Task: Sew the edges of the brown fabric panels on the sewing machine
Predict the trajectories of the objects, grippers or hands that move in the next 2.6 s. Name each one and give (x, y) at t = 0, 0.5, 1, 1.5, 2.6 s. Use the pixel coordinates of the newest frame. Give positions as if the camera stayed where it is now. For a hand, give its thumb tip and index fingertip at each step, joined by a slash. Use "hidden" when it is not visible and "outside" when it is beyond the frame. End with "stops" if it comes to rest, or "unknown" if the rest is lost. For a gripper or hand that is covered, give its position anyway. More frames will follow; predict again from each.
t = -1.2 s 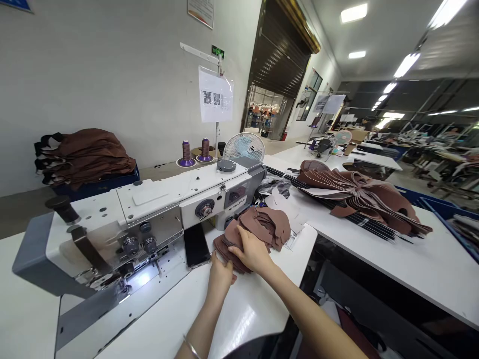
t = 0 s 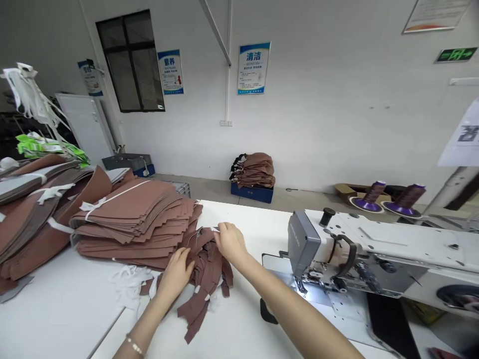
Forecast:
stack of curved brown fabric panels: outside (434, 353) (434, 353) (434, 353) hidden
single curved brown fabric piece: (205, 237) (209, 237) (254, 283) (233, 278) (182, 270)
tied bundle of brown fabric pieces: (159, 281) (159, 281) (159, 281) (159, 281) (153, 304)
left hand: (189, 261)/(190, 251) (169, 259)/(178, 252) (216, 283)/(214, 301) (228, 298)/(232, 287) (168, 315)/(179, 313)
right hand: (217, 234)/(218, 232) (223, 235)/(228, 242) (286, 277)/(274, 271) (246, 294)/(250, 308) (180, 304)/(185, 295)

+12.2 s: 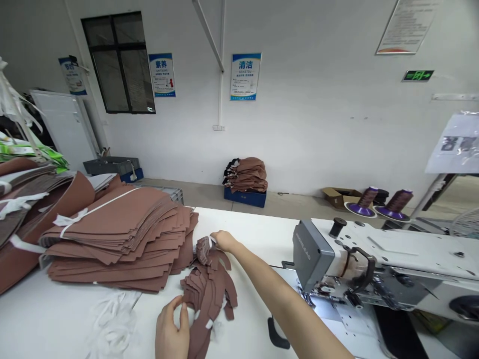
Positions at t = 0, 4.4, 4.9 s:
small tied bundle of grey-brown pieces: (205, 248) outside hidden
left hand: (185, 305)/(180, 299) outside outside
right hand: (211, 245)/(211, 240) outside (305, 349)/(292, 342)

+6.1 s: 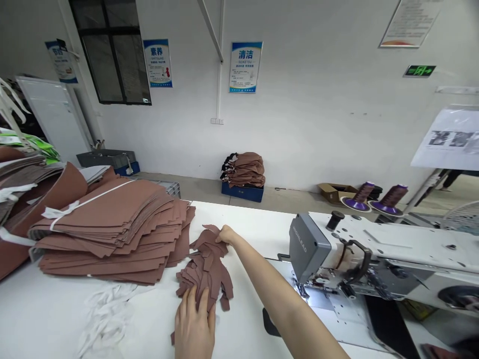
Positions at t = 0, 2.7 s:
right hand: (214, 235)/(217, 235) (221, 243)/(221, 245)

